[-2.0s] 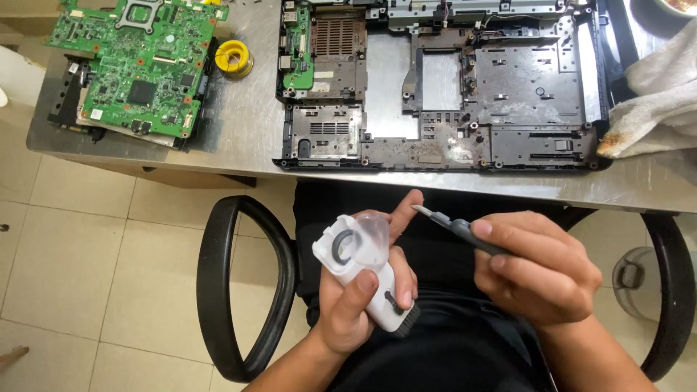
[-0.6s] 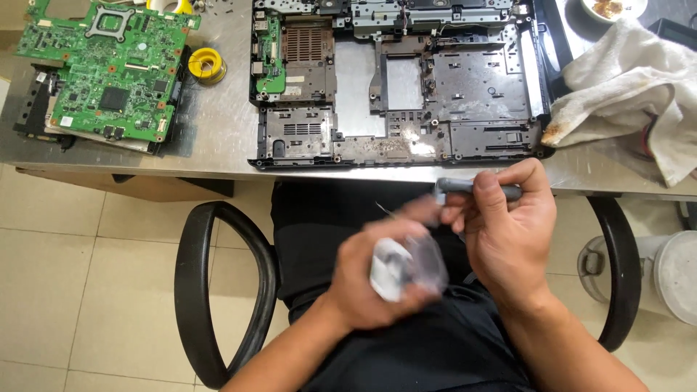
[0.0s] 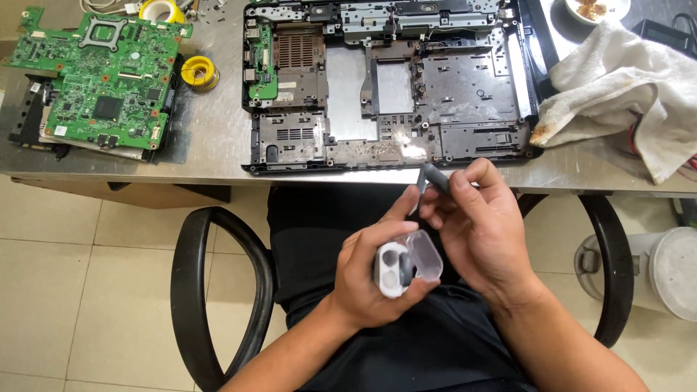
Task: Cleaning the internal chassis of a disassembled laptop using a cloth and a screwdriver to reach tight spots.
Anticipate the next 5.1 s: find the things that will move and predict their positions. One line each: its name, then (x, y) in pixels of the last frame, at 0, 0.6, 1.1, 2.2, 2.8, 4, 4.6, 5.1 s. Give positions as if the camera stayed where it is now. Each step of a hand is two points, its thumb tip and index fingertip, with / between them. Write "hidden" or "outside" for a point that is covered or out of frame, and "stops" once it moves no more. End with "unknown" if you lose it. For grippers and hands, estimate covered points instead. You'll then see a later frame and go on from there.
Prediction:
white cleaning kit case with brush: (393, 269) (382, 242) (399, 255) (386, 263) (379, 266) (404, 274) (417, 239) (420, 257)
gray cleaning pen: (438, 180) (496, 174) hidden hidden (425, 195) (452, 169) (489, 103) (457, 117)
clear plastic cap: (424, 256) (414, 234) (429, 234) (431, 205) hidden hidden (495, 127) (466, 140)
keycap puller with gray ring: (406, 268) (393, 241) hidden (394, 226) (406, 231) (451, 220) (439, 176) (419, 186)
left hand: (434, 279)/(413, 226) (423, 260)/(404, 213) (425, 269)/(419, 224) (364, 231)/(399, 203) (384, 241)/(403, 212) (412, 251)/(427, 216) (421, 246)/(449, 200) (429, 239)/(451, 216)
right hand: (455, 176)/(462, 191) (508, 166)/(536, 141) (415, 275)/(401, 247) (454, 200)/(414, 184) (445, 167)/(439, 170) (486, 135)/(460, 152) (536, 75)/(497, 93) (498, 94)/(469, 105)

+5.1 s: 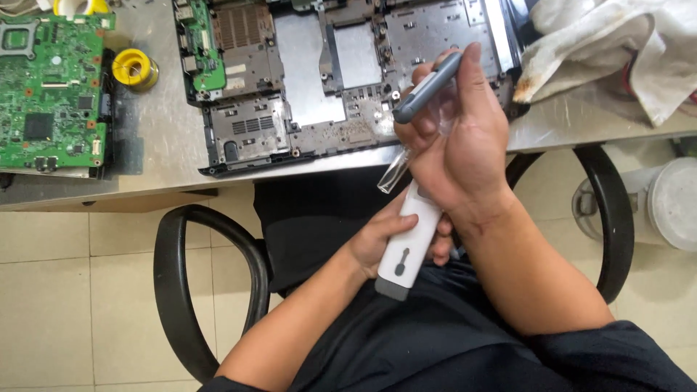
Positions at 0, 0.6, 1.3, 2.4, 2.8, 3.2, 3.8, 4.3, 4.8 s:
white cleaning kit case with brush: (408, 242) (412, 232) (425, 214) (392, 204) (376, 202) (348, 194) (371, 203) (355, 199) (376, 196)
gray cleaning pen: (428, 86) (530, 73) (556, 59) (400, 115) (358, 143) (298, 138) (367, 150) hidden hidden
clear plastic cap: (441, 112) (541, 101) hidden hidden hidden hidden hidden hidden (412, 99)
keycap puller with gray ring: (394, 172) (463, 154) (479, 155) hidden hidden (384, 148) (380, 153) (354, 155) (388, 156)
left hand: (415, 223)/(438, 193) (441, 221)/(439, 197) (445, 231)/(449, 183) (413, 198)/(406, 145) (382, 181)/(351, 99) (319, 159)/(316, 109) (392, 182)/(382, 135) (378, 174)/(362, 125) (365, 163)/(383, 143)
right hand: (472, 51)/(440, 69) (591, 39)/(543, 50) outside/(550, 26) (417, 65)/(413, 70) (404, 86)/(369, 51) (380, 160)/(375, 108) (372, 143)/(377, 126) (368, 158)/(349, 146) (396, 105)/(387, 81)

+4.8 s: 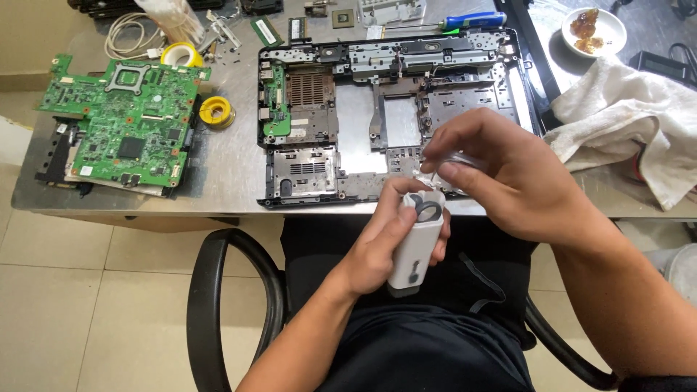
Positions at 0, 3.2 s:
stained white cloth: (632, 122) (555, 86)
left hand: (411, 213)/(424, 197) (294, 60)/(267, 29)
right hand: (444, 169)/(438, 151) (543, 49)/(578, 26)

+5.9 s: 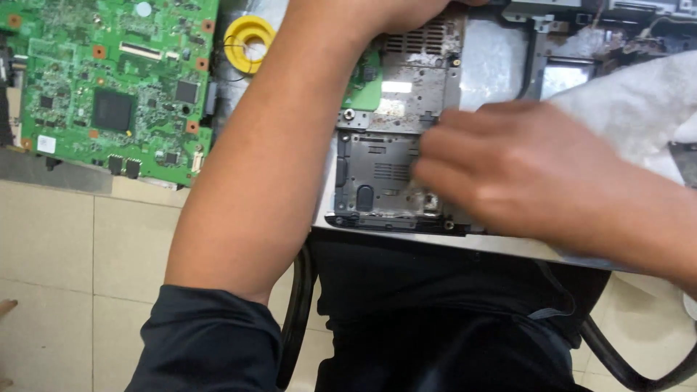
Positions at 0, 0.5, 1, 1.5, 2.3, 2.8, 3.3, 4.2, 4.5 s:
stained white cloth: (621, 109) (620, 104) (625, 104) (616, 130) (561, 145) (572, 134) (613, 91) outside outside
black laptop bottom chassis: hidden hidden (522, 99) (528, 109) (527, 113) (533, 114) (530, 114) (548, 116) (566, 107)
right hand: (460, 154)/(451, 182) (447, 155)/(429, 170) (428, 180)/(430, 185) (405, 65)/(414, 64) (410, 54)/(394, 59) (417, 48)/(393, 22) (419, 96)/(397, 39) outside unknown

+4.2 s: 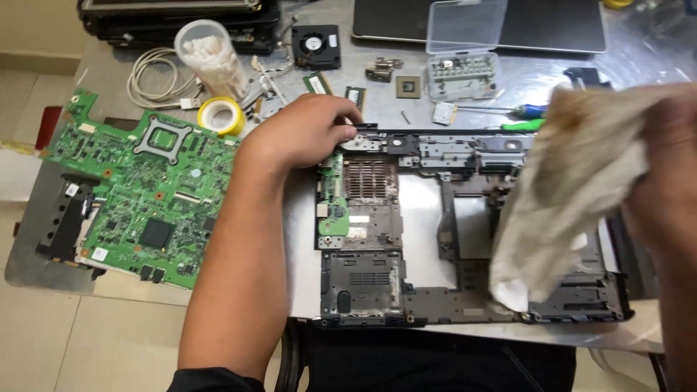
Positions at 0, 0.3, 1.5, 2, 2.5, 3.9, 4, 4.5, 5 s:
stained white cloth: (566, 185) (647, 199) outside outside outside hidden hidden hidden hidden
black laptop bottom chassis: (463, 226) (468, 224) (479, 242) (497, 268) (491, 274) (471, 253) (471, 254) (467, 246) (467, 246)
blue-handled screwdriver: (527, 111) (527, 111) (527, 111) (527, 111) (527, 111) (530, 109) (529, 111) (556, 95) (470, 79)
left hand: (354, 131)/(358, 127) (378, 133)/(388, 90) (437, 185)/(441, 135) (452, 190)/(472, 136) (448, 211)/(450, 162) (385, 125)/(388, 107) (374, 127)/(379, 113) (376, 139)/(386, 130) (383, 138)/(384, 139)

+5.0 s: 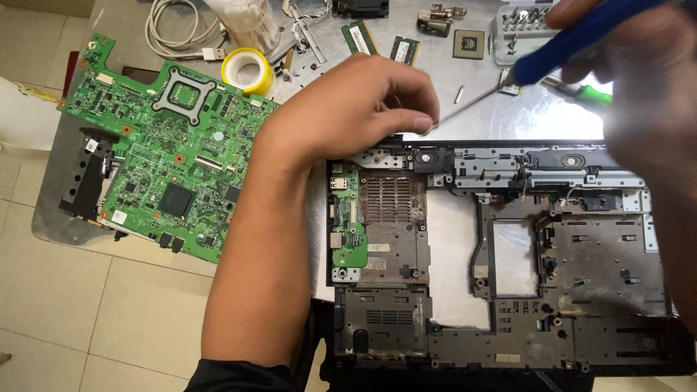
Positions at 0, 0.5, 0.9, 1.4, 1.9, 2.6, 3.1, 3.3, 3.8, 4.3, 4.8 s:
blue-handled screwdriver: (555, 52) (521, 62) (513, 59) (511, 61) (506, 59) (482, 75) (475, 84) (494, 81) (486, 72) (496, 66) (495, 69)
left hand: (428, 128)/(429, 128) (405, 152)/(419, 112) (405, 153)/(420, 113) (402, 148)/(430, 113) (407, 152)/(431, 114) (407, 154)/(428, 115) (409, 154)/(430, 117) (410, 155)/(430, 117) (410, 153)/(428, 119) (421, 189)/(441, 133) (421, 176)/(434, 139)
right hand: (612, 0)/(564, 23) (520, 55)/(524, 29) (498, 107)/outside (497, 100)/outside (495, 97)/outside (458, 89)/outside (523, 64)/outside (518, 108)/(509, 15) (517, 55)/outside (483, 120)/(499, 1) (521, 79)/outside

